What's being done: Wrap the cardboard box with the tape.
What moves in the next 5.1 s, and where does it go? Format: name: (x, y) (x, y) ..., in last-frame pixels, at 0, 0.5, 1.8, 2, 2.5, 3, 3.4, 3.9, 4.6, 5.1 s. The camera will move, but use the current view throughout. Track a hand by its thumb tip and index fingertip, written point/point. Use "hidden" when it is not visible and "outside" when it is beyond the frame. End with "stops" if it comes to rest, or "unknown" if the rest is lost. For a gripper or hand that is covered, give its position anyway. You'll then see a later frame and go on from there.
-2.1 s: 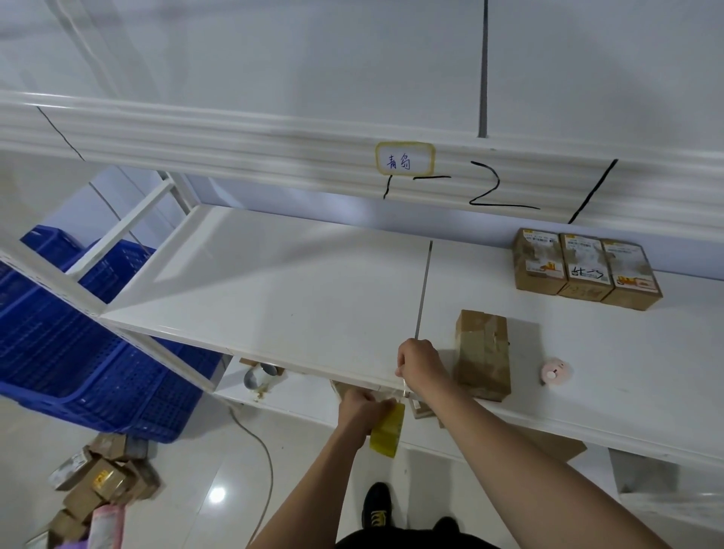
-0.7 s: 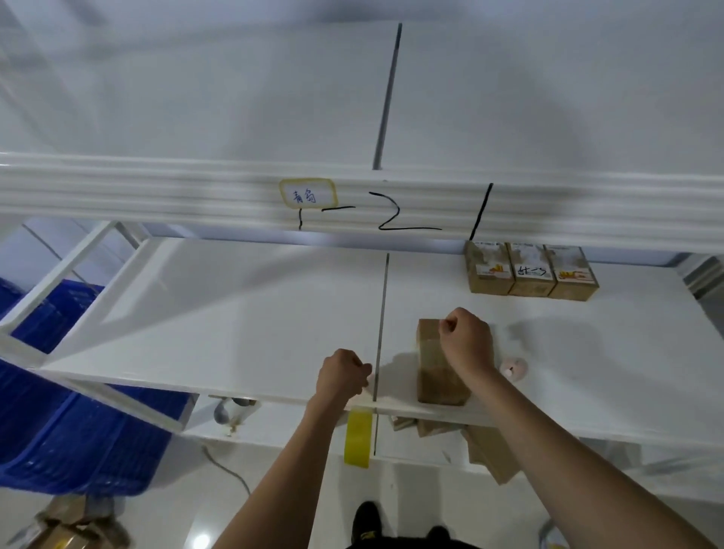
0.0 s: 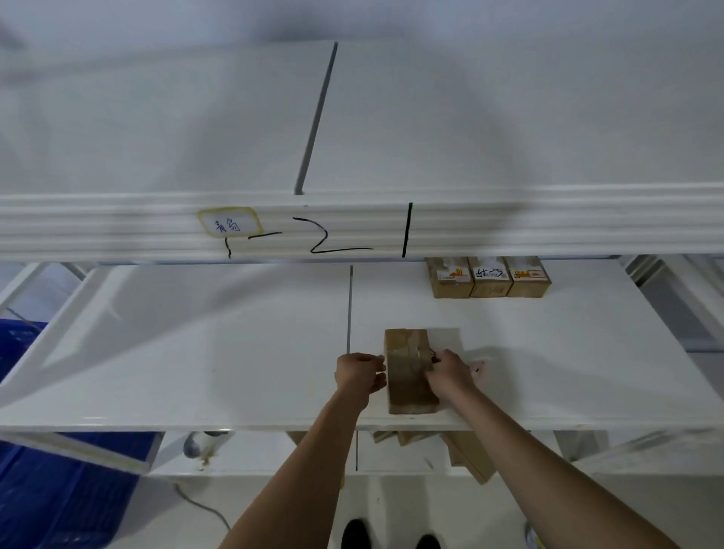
small cardboard box with shipping label: (409, 371) (409, 370) (409, 370) (409, 364) (406, 350) (400, 336) (403, 343) (405, 352) (407, 337) (447, 319)
left hand: (381, 365)/(381, 365) (387, 368)/(385, 373) (382, 357)/(387, 379) (382, 350)/(389, 365) (401, 334)/(397, 337) (393, 319)/(391, 334) (388, 317)/(392, 336) (400, 311)/(396, 328) (399, 318)/(386, 313) (442, 304)/(424, 293)
right hand: (421, 367)/(430, 364) (413, 364)/(425, 366) (428, 370)/(428, 365) (416, 363)/(425, 358) (416, 327)/(415, 327) (407, 319)/(413, 319) (409, 320)/(412, 329) (413, 309)/(411, 332) (414, 313)/(421, 323) (454, 301)/(453, 322)

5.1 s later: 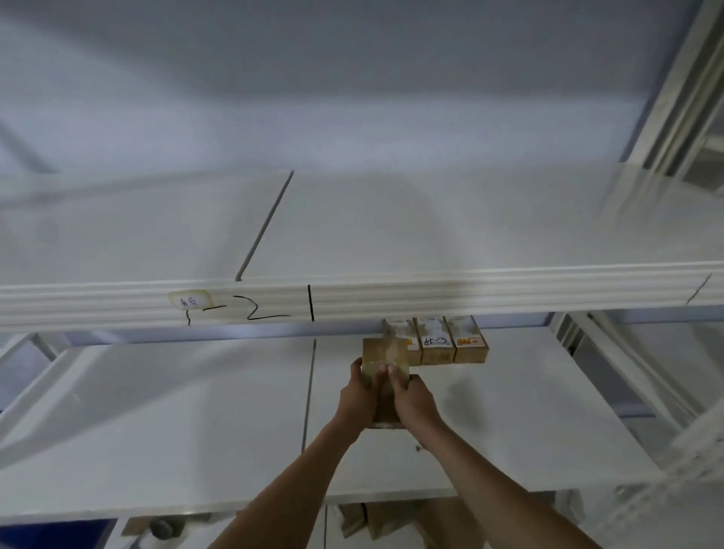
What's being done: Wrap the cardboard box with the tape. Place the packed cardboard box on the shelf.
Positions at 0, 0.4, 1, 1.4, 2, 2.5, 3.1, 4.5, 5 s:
small cardboard box with shipping label: (385, 379) (452, 365) (499, 410) (479, 405) (354, 432) (142, 468) (8, 436) (34, 412) (43, 370)
left hand: (380, 366)/(368, 358) (446, 361)/(444, 361) (500, 396)/(490, 387) (482, 392)/(477, 385) (340, 426)/(347, 424) (101, 464)/(111, 460) outside outside/(3, 407) (16, 413)/(29, 392)
right hand: (390, 363)/(395, 383) (450, 366)/(467, 363) (531, 383)/(507, 388) (499, 380)/(477, 385) (367, 403)/(358, 416) (135, 442)/(137, 460) (2, 404)/(5, 423) (30, 439)/(38, 422) (35, 391)/(52, 379)

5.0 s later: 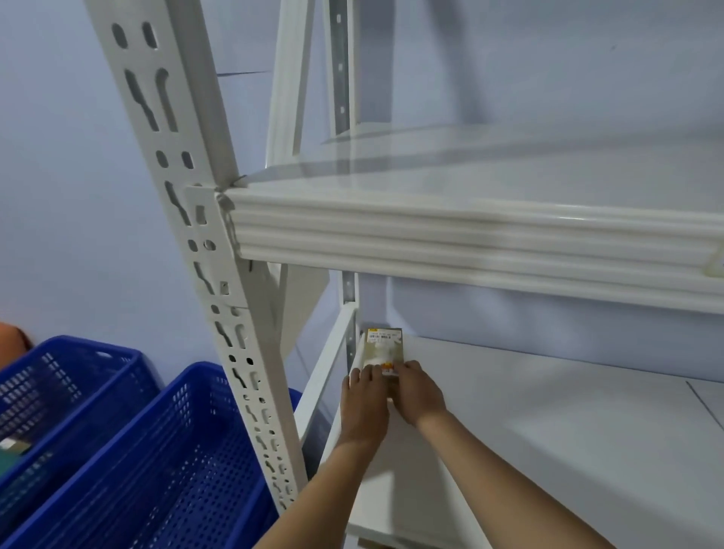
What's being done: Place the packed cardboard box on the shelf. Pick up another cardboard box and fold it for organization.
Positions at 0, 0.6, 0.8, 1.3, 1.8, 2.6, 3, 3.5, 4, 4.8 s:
small cardboard box with shipping label: (384, 355) (378, 332) (377, 331) (378, 349) stops
left hand: (376, 402)/(382, 380) (363, 375)/(366, 337) (369, 373)/(365, 336) (465, 429)/(452, 390) outside outside outside outside outside outside
right hand: (392, 381)/(395, 368) (394, 370)/(387, 335) (391, 370)/(390, 332) (515, 430)/(520, 387) outside outside outside outside outside outside

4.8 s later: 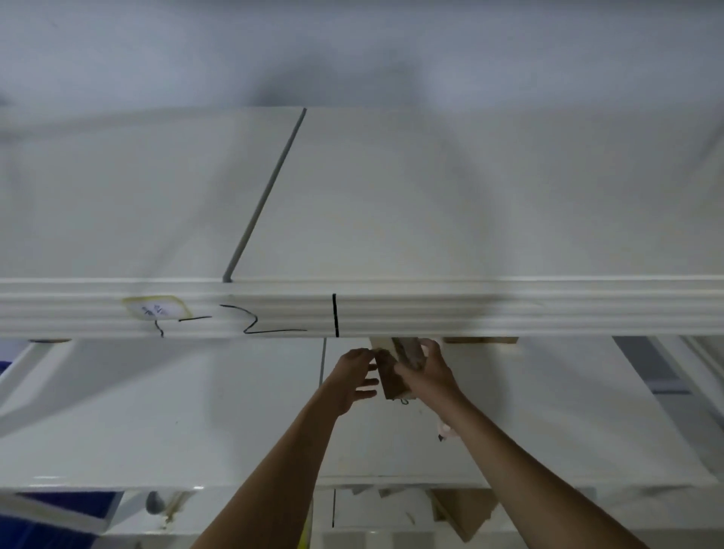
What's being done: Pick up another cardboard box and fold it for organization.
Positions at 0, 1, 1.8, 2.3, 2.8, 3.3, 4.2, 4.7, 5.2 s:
small cardboard box with shipping label: (398, 367) (413, 379) (406, 367) (397, 359) (395, 363) (398, 377) (401, 384) stops
left hand: (376, 349)/(378, 355) (421, 378)/(413, 367) (403, 355)/(405, 360) (376, 368)/(395, 366) (389, 367)/(389, 356) (396, 379)/(389, 367) (388, 381)/(398, 379) (397, 365)/(391, 378) (373, 360)/(396, 370)
right hand: (392, 360)/(413, 342) (423, 372)/(415, 378) (415, 341)/(414, 353) (412, 370)/(413, 354) (402, 369)/(408, 352) (404, 375)/(405, 366) (422, 372)/(410, 377) (411, 364)/(411, 377) (426, 355)/(411, 372)

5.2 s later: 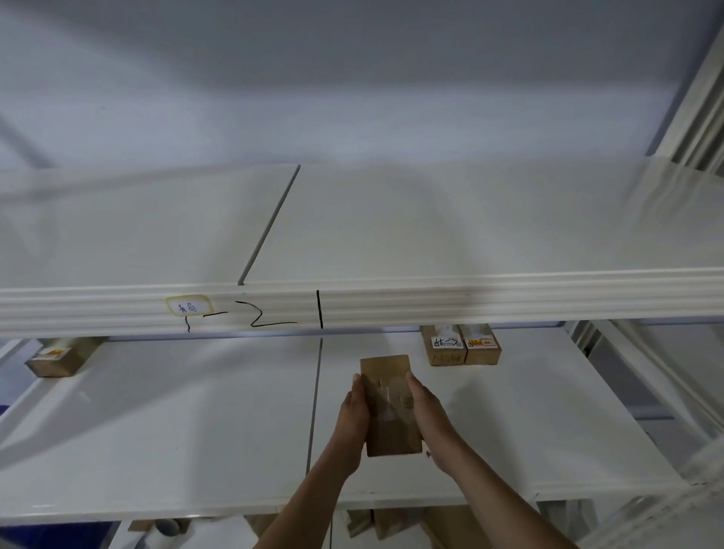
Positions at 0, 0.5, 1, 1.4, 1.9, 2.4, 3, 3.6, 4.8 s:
small cardboard box with shipping label: (390, 405) (391, 415) (393, 405) (385, 403) (390, 401) (390, 402) (377, 409) (376, 427) (372, 448)
left hand: (359, 374)/(381, 385) (392, 394)/(390, 397) (399, 395)/(388, 381) (380, 386)/(384, 386) (382, 386)/(388, 388) (386, 397)/(387, 391) (388, 392)/(368, 381) (372, 422)/(365, 416) (357, 439)/(346, 430)
right hand: (407, 367)/(395, 387) (395, 385)/(394, 403) (398, 375)/(405, 388) (390, 377)/(389, 387) (392, 382)/(389, 384) (393, 384)/(391, 388) (402, 385)/(393, 392) (385, 413)/(395, 412) (443, 443)/(423, 417)

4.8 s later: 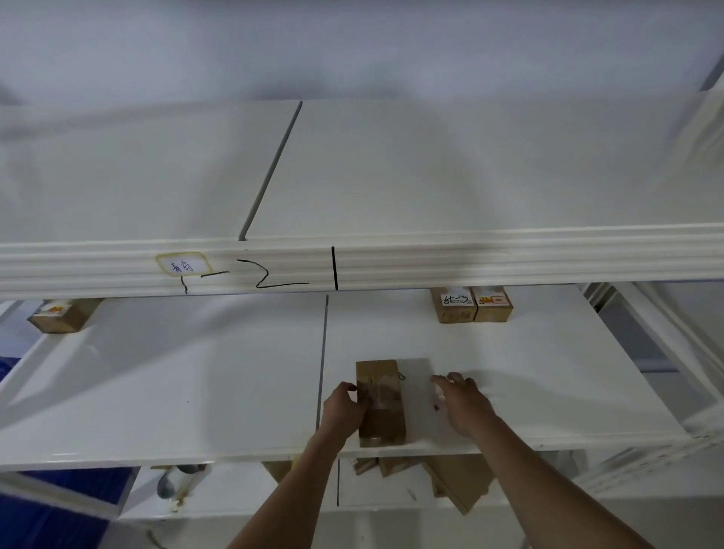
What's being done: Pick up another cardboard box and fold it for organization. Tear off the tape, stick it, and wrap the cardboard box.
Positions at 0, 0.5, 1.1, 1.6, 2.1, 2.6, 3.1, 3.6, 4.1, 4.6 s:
yellow roll of packing tape: hidden (303, 488) (300, 494) (293, 507) (294, 510) (298, 512) (297, 514) (291, 524) (289, 533) (290, 535)
small pink box cutter: (440, 393) (435, 402) (398, 376) (340, 433) (334, 435) (328, 435) (330, 439) (329, 441) (331, 443) (317, 444)
left hand: (366, 395)/(355, 386) (271, 419)/(275, 422) (304, 471)/(295, 471) (297, 477)/(300, 472) (297, 474)/(300, 475) (299, 471)/(299, 479) (308, 473)/(309, 477) (310, 497)/(307, 492) (308, 502)/(306, 508) (301, 508)/(306, 506)
right hand: (451, 399)/(432, 373) (428, 401)/(441, 391) (389, 376)/(390, 377) (328, 430)/(328, 433) (322, 437)/(327, 434) (317, 438)/(321, 434) (320, 439)/(326, 430) (318, 441)/(323, 432) (320, 444)/(325, 437) (306, 444)/(313, 440)

